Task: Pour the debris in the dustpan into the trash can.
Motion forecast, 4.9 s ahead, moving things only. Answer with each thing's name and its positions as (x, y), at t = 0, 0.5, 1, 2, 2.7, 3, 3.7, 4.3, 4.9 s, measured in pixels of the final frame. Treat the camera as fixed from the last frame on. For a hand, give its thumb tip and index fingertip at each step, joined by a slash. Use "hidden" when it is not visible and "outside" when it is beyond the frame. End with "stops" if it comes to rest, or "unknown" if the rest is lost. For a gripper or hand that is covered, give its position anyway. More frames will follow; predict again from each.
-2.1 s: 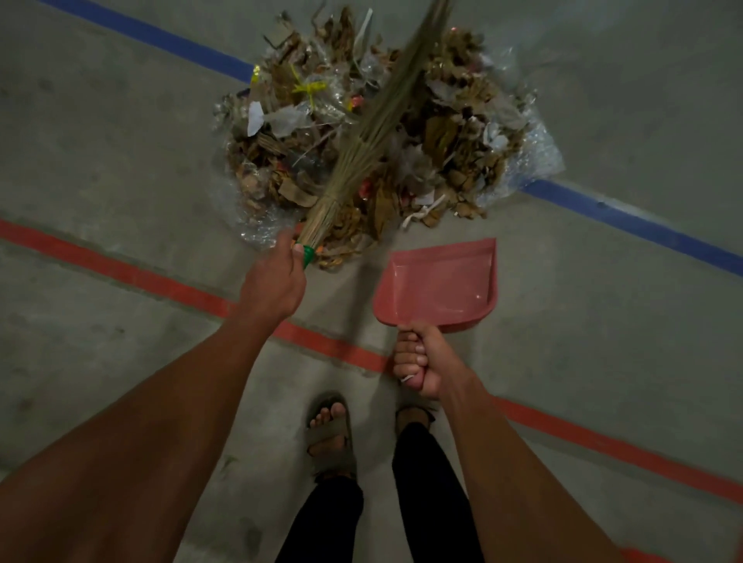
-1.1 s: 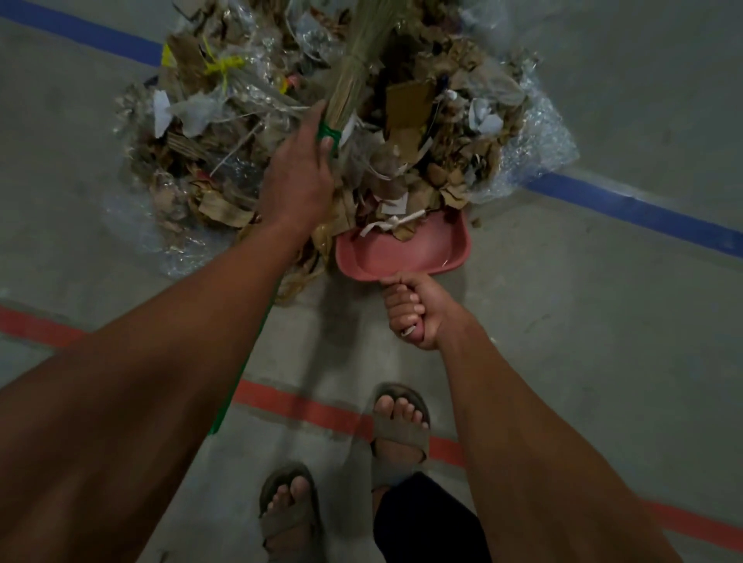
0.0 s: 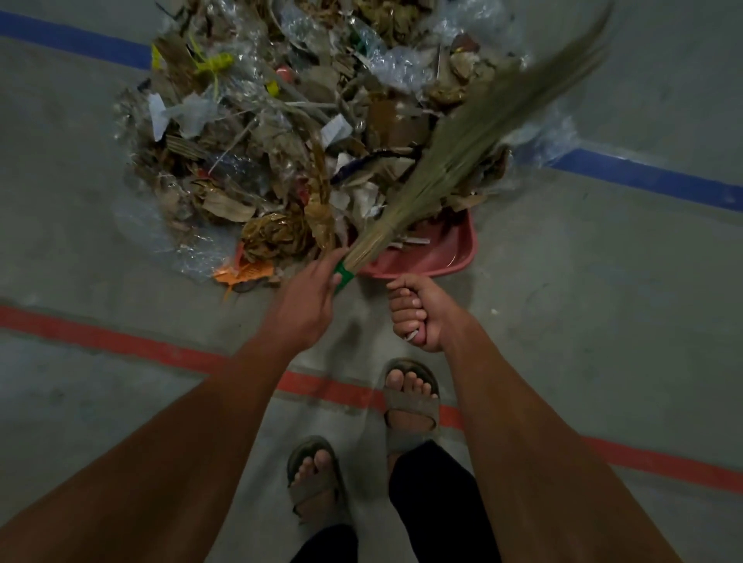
grass broom with green handle: (397, 215) (417, 136) (397, 210) (468, 377) outside outside outside outside outside
pink plastic dustpan: (418, 243) (429, 244) (435, 255) (484, 427) outside outside outside outside outside
bunch of cardboard scraps with white sticks: (401, 203) (422, 202) (427, 219) (462, 291) (623, 435) outside outside outside outside
left hand: (336, 276)/(345, 248) (373, 172)/(375, 154) (339, 256)/(349, 229) (310, 462)/(355, 390) outside outside outside outside outside
right hand: (387, 290)/(411, 295) (415, 289)/(439, 293) (411, 306)/(435, 312) (391, 560)/outside outside outside outside outside outside

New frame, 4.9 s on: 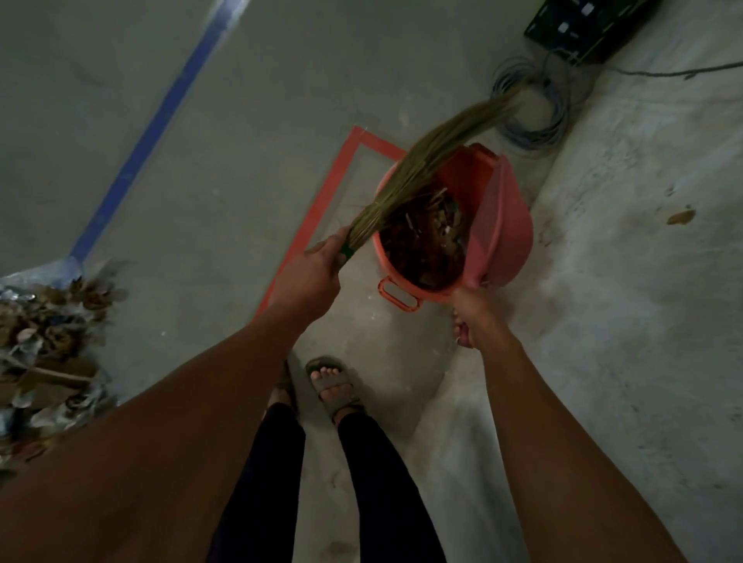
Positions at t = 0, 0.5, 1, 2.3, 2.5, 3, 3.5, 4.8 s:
grass broom with green handle: (381, 209) (202, 196) (18, 270) (24, 335) (8, 336) outside outside (12, 354)
pink plastic dustpan: (492, 226) (320, 155) (75, 200) (58, 270) (57, 293) (90, 336) (59, 330) (50, 338)
bunch of bubble wrap and brown paper scraps: (18, 316) (18, 316) (18, 316) (18, 316) outside (48, 314) (62, 303) (101, 302)
left hand: (338, 254)/(344, 222) (187, 247)/(182, 216) (39, 316)/(12, 300) (66, 349)/(42, 352) (41, 354)/(14, 353) (8, 377)/outside outside (57, 383)/(25, 374)
right hand: (455, 299)/(453, 300) (292, 243)/(300, 249) (94, 278)/(98, 275) (101, 306)/(97, 295) (97, 320)/(95, 306) (123, 349)/(119, 337) (92, 335)/(90, 324) (89, 358)/(91, 345)

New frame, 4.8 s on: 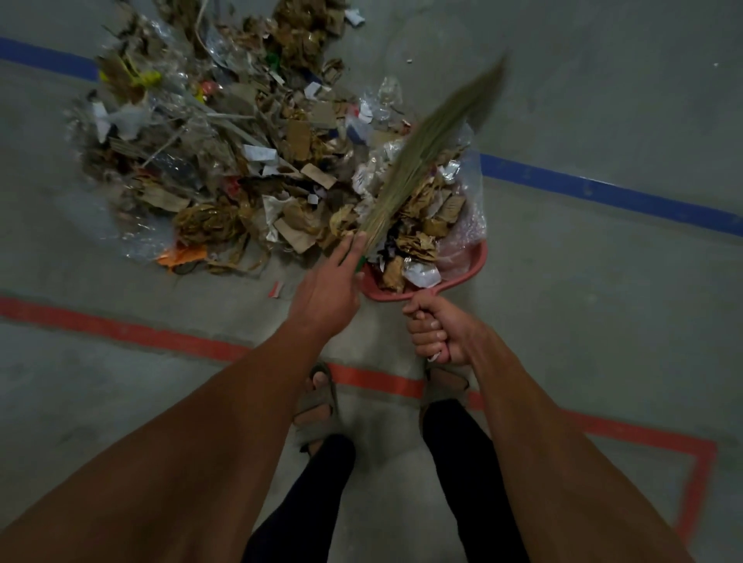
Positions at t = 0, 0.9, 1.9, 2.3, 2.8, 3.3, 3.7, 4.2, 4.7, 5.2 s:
grass broom with green handle: (387, 209) (437, 330) outside outside outside outside outside outside outside outside
pink plastic dustpan: (423, 255) (473, 418) outside outside outside outside outside outside outside outside
bunch of bubble wrap and brown paper scraps: (427, 218) (536, 415) outside outside outside outside outside outside stops
left hand: (358, 273)/(362, 231) (340, 415)/(375, 354) outside outside outside outside outside outside outside outside
right hand: (406, 312)/(428, 315) (397, 500)/(437, 540) outside outside outside outside outside outside outside outside

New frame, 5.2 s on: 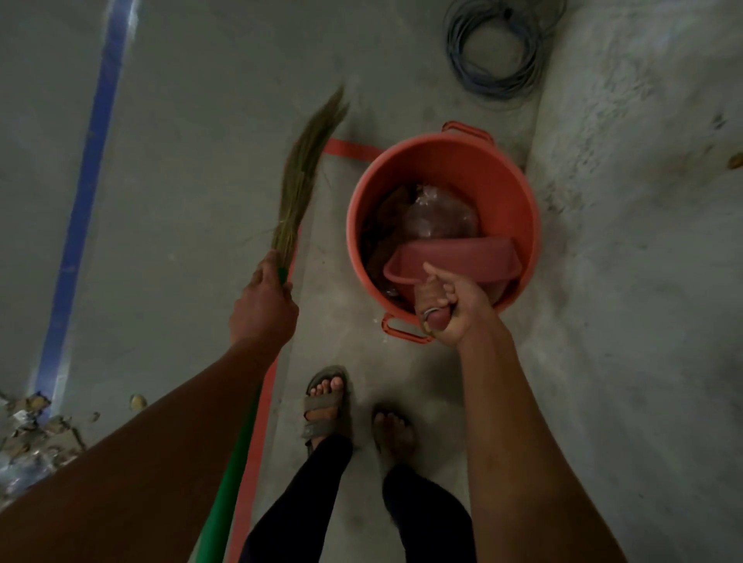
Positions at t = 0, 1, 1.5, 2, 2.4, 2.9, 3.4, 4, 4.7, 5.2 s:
grass broom with green handle: (288, 226) (311, 226) (306, 243) (316, 236) (314, 243) (311, 243) (300, 255) (236, 327) (93, 485) (95, 513)
pink plastic dustpan: (453, 262) (430, 233) (435, 259) (437, 257) (439, 255) (438, 256) (445, 263) (395, 319) outside (20, 520)
left hand: (286, 284)/(270, 249) (314, 270)/(297, 242) (311, 287)/(294, 261) (322, 282)/(304, 256) (319, 289)/(302, 265) (316, 287)/(299, 260) (308, 303)/(288, 274) (251, 380)/(231, 352) (121, 533)/(101, 499) (144, 539)/(113, 526)
right hand: (422, 269)/(442, 281) (416, 260)/(436, 262) (422, 277)/(443, 278) unknown

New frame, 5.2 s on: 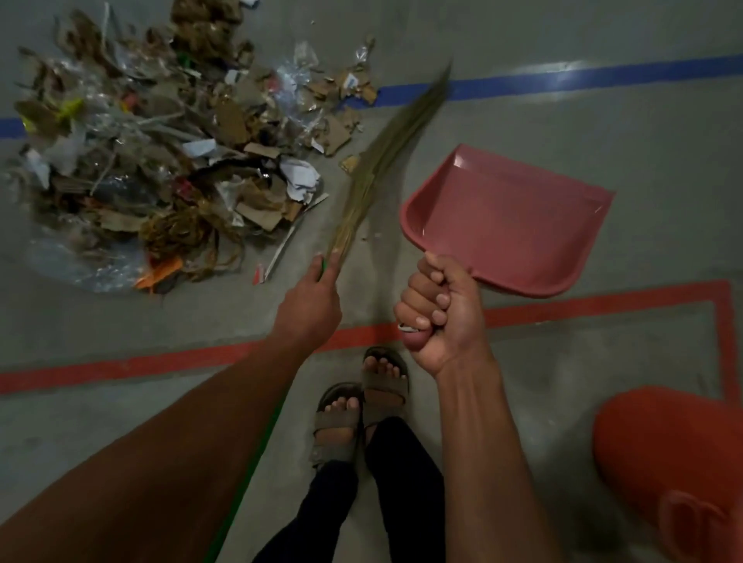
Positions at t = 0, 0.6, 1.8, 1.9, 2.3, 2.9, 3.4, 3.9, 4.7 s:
grass broom with green handle: (348, 226) (336, 165) (254, 209) (269, 214) (347, 263) (281, 231) (420, 122) (300, 153) (238, 211)
pink plastic dustpan: (506, 221) (475, 109) (428, 161) (435, 158) (458, 164) (465, 166) (529, 108) (507, 119) (352, 195)
left hand: (331, 290)/(334, 250) (347, 215)/(334, 178) (267, 288)/(253, 244) (276, 285)/(265, 243) (325, 310)/(332, 270) (281, 291)/(267, 258) (417, 166)/(413, 154) (327, 200)/(302, 184) (256, 278)/(233, 247)
right hand: (423, 258)/(438, 278) (403, 179)/(420, 193) (364, 244)/(384, 260) (371, 244)/(391, 260) (385, 242)/(406, 258) (391, 244)/(413, 260) (450, 180)/(474, 194) (438, 197)/(460, 209) (323, 286)/(342, 294)

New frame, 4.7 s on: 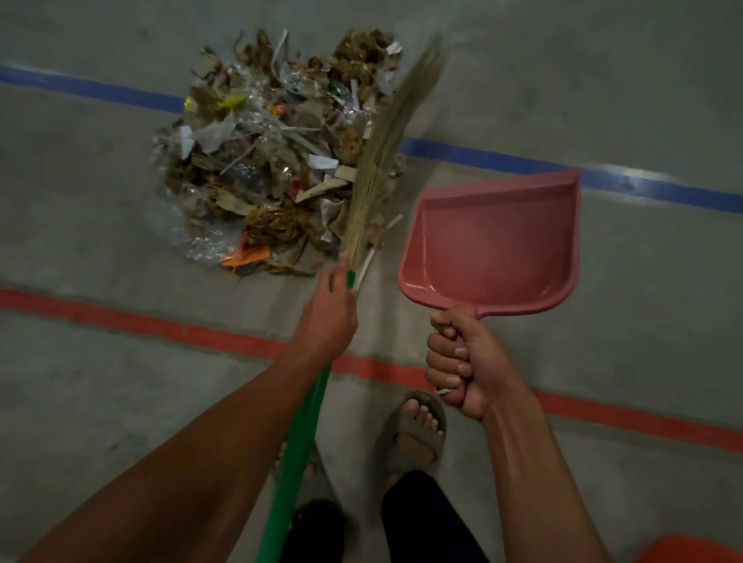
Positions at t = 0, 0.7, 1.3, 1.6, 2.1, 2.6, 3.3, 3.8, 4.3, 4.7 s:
grass broom with green handle: (358, 226) (265, 228) (296, 211) (302, 191) (312, 222) (321, 228) (316, 248) (322, 242) outside hidden
pink plastic dustpan: (493, 244) (361, 315) (362, 271) (349, 231) (355, 232) (356, 238) (361, 250) (410, 271) outside hidden
bunch of cardboard scraps with blue wrapper: (342, 209) (342, 209) (342, 209) (345, 204) (353, 213) (361, 218) (367, 228) (415, 219) outside hidden
left hand: (352, 290)/(341, 256) (253, 289)/(240, 250) (298, 255)/(280, 227) (302, 228)/(286, 201) (300, 268)/(292, 238) (305, 279)/(301, 246) (281, 324)/(285, 275) (226, 381)/(249, 285) outside/(528, 533) unknown
right hand: (433, 318)/(454, 333) (348, 369)/(374, 367) (365, 316)/(379, 313) (344, 270)/(359, 268) (348, 274)/(365, 273) (348, 280)/(365, 279) (343, 328)/(375, 331) (337, 416)/(397, 438) outside unknown

